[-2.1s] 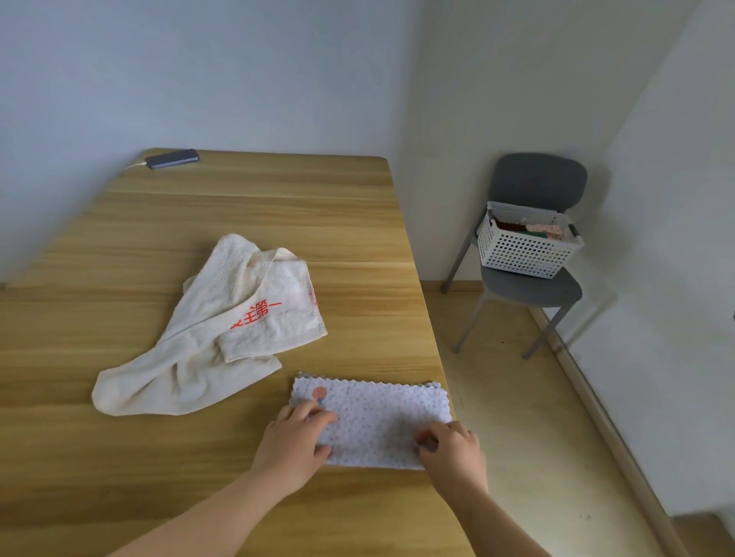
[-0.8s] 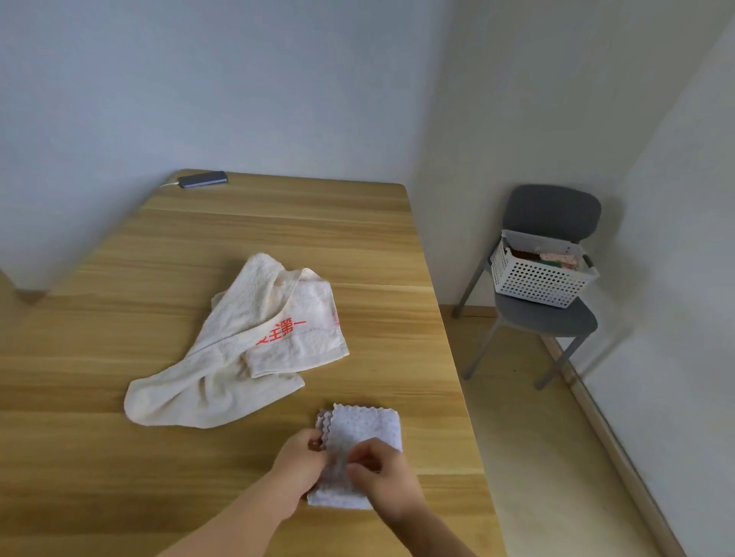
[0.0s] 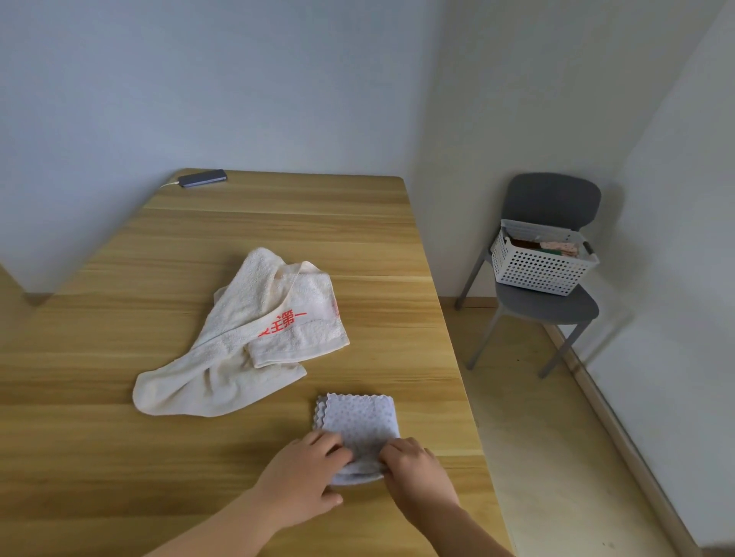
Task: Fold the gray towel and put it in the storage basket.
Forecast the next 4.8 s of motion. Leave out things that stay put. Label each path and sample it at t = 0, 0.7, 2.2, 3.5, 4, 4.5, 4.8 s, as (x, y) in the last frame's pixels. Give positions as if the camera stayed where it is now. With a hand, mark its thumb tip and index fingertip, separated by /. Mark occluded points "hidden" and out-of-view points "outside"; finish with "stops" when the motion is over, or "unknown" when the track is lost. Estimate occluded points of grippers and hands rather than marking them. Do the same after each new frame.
small gray speckled towel: (357, 434) (369, 444) (399, 474) (667, 313) (607, 244) (585, 234) (568, 247)
left hand: (345, 506)/(347, 474) (351, 435)/(348, 446) (408, 449)/(401, 449) (640, 310)/(643, 298) (593, 236)/(596, 230) (571, 231)/(572, 225) (556, 245)/(559, 238)
right hand: (383, 501)/(382, 483) (400, 450)/(397, 454) (428, 439)/(431, 431) (698, 315)/(700, 309) (628, 247)/(625, 242) (600, 231)/(598, 227) (583, 239)/(580, 239)

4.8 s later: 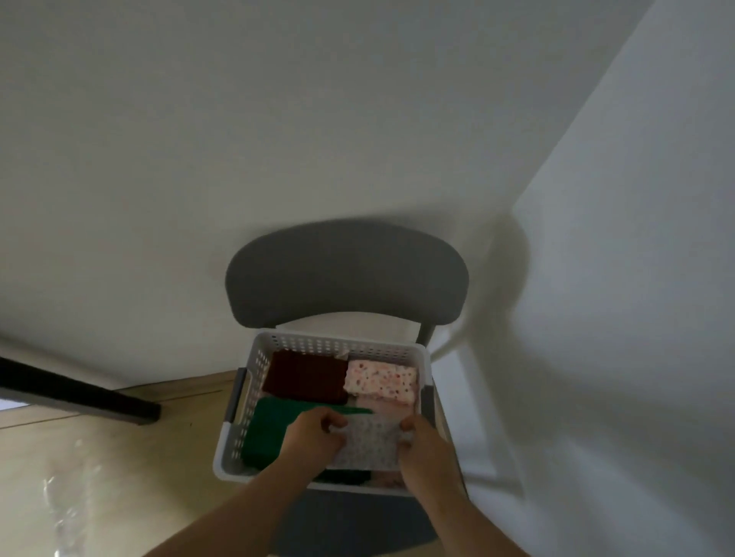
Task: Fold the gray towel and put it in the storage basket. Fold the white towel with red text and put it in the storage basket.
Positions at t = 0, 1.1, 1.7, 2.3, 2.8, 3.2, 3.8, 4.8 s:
small gray speckled towel: (367, 442) (395, 431) (391, 431) (388, 416) (395, 448) (395, 448) hidden hidden
left hand: (342, 433)/(345, 426) (381, 463)/(371, 451) (358, 428)/(366, 404) (338, 429)/(338, 410) outside/(304, 547) outside unknown
right hand: (404, 420)/(395, 424) (406, 417)/(411, 404) (378, 433)/(383, 402) (375, 424)/(385, 396) outside outside unknown

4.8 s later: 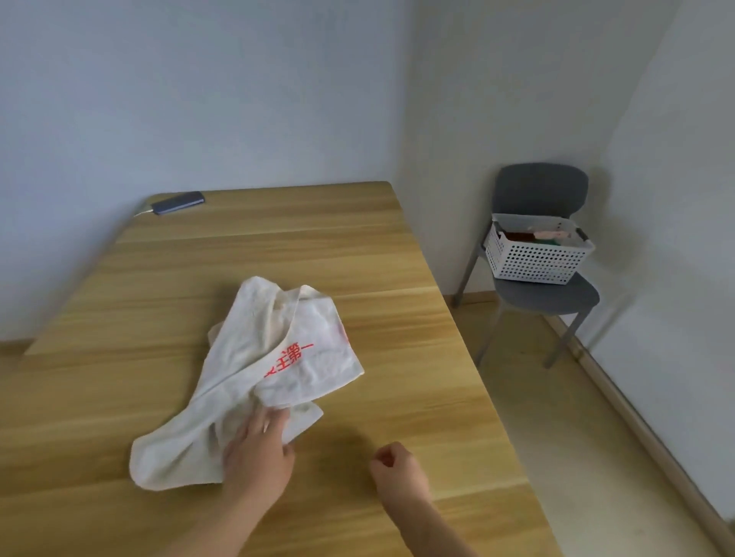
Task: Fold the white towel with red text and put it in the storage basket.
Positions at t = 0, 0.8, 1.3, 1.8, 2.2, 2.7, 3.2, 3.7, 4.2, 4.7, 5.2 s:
white towel with red text: (255, 373) (276, 368) (338, 414) (341, 270) (367, 265) (378, 287) (329, 286) (235, 325) (160, 423) (161, 436) (224, 496)
left hand: (287, 437)/(287, 403) (265, 403)/(274, 397) (294, 377)/(302, 384) (291, 91)/(285, 142) (273, 37)/(331, 77) (348, 188)/(356, 173) (243, 56)/(252, 24) (78, 123)/(111, 129) (124, 365)/(132, 351) (160, 506)/(188, 456) outside/(252, 511)
right hand: (375, 462)/(370, 455) (285, 435)/(304, 409) (382, 409)/(391, 419) (383, 243)/(419, 161) (350, 191)/(342, 199) (408, 119)/(402, 82) (368, 105)/(330, 82) (288, 120)/(252, 118) (220, 339)/(223, 317) (204, 498)/(204, 472) outside/(302, 535)

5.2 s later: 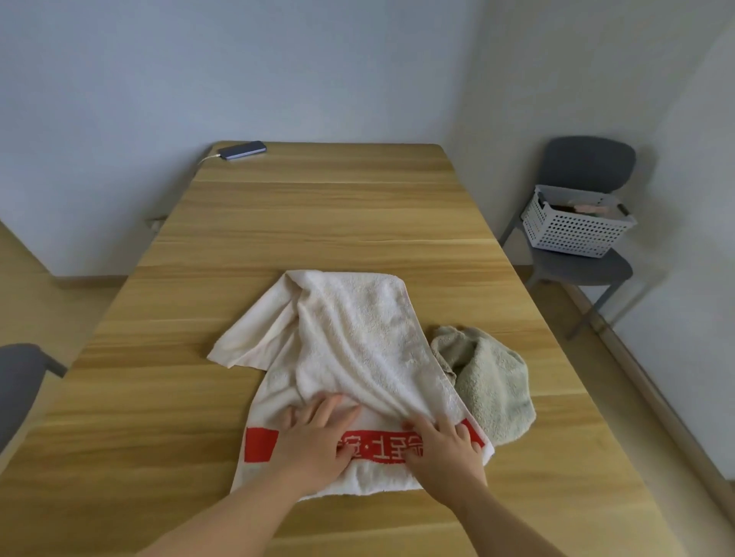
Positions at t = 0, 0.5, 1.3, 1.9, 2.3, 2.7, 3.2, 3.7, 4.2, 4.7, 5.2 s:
white towel with red text: (347, 373) (352, 377) (336, 359) (340, 297) (348, 267) (359, 257) (354, 203) (358, 288) (352, 337) (337, 362) (338, 362)
left hand: (356, 432)/(359, 394) (358, 428)/(353, 408) (275, 321)/(244, 306) (325, 220)/(315, 224) (343, 184)/(331, 144) (349, 205)/(338, 186) (337, 119)/(296, 73) (332, 307)/(336, 302) (332, 453)/(330, 448) (277, 462)/(294, 446) (307, 492)/(322, 457)
right hand: (403, 439)/(403, 413) (410, 442)/(416, 446) (366, 311)/(363, 317) (366, 216)/(361, 207) (352, 209)/(355, 188) (412, 155)/(414, 152) (381, 116)/(408, 70) (384, 311)/(379, 299) (384, 457)/(390, 447) (383, 511)/(385, 470) (304, 534)/(332, 492)

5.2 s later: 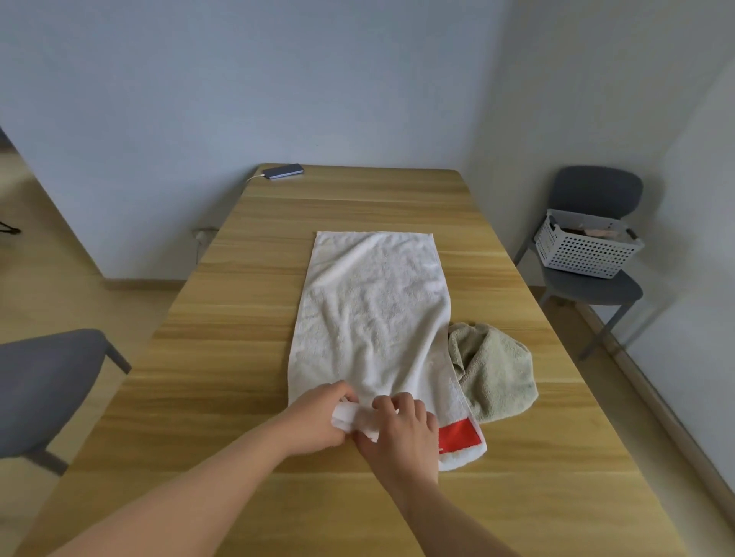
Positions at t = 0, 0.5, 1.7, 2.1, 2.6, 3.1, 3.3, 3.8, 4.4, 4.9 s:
white towel with red text: (373, 333) (382, 321) (353, 307) (348, 362) (365, 294) (362, 311) (361, 310) (360, 309) (359, 205) (334, 279)
left hand: (348, 429)/(360, 404) (343, 356)/(352, 363) (216, 227)/(225, 245) (255, 269)/(272, 265) (304, 236)/(310, 238) (312, 266)/(308, 264) (311, 268)/(306, 264) (308, 264)/(304, 263) (278, 143)/(281, 134) (251, 302)/(253, 297)
right hand: (344, 462)/(367, 433) (365, 382)/(379, 372) (517, 269)/(507, 257) (482, 295)/(471, 291) (442, 240)/(437, 241) (426, 275)/(422, 274) (419, 269)/(420, 267) (411, 273)/(412, 272) (435, 146)/(445, 144) (409, 302)/(417, 291)

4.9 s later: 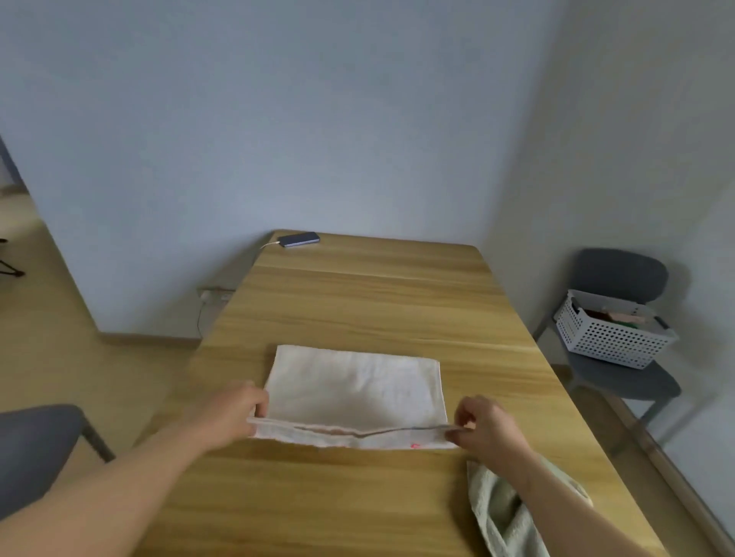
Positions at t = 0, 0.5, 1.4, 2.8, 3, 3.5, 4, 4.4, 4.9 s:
white towel with red text: (356, 399) (346, 452) (356, 415) (370, 454) (350, 452) (338, 459) (347, 474) (451, 479) outside
left hand: (255, 422)/(259, 420) (243, 481)/(243, 475) (281, 366)/(278, 364) (327, 443)/(335, 443) (308, 419)/(323, 444) (304, 445)/(291, 448) (323, 446)/(314, 472) (420, 437)/(421, 460) outside
right hand: (445, 435)/(459, 427) (448, 517)/(446, 524) (433, 377)/(430, 376) (421, 396)/(417, 389) (353, 407)/(349, 398) (374, 436)/(370, 424) (373, 456)/(377, 469) (495, 473)/(487, 479) outside

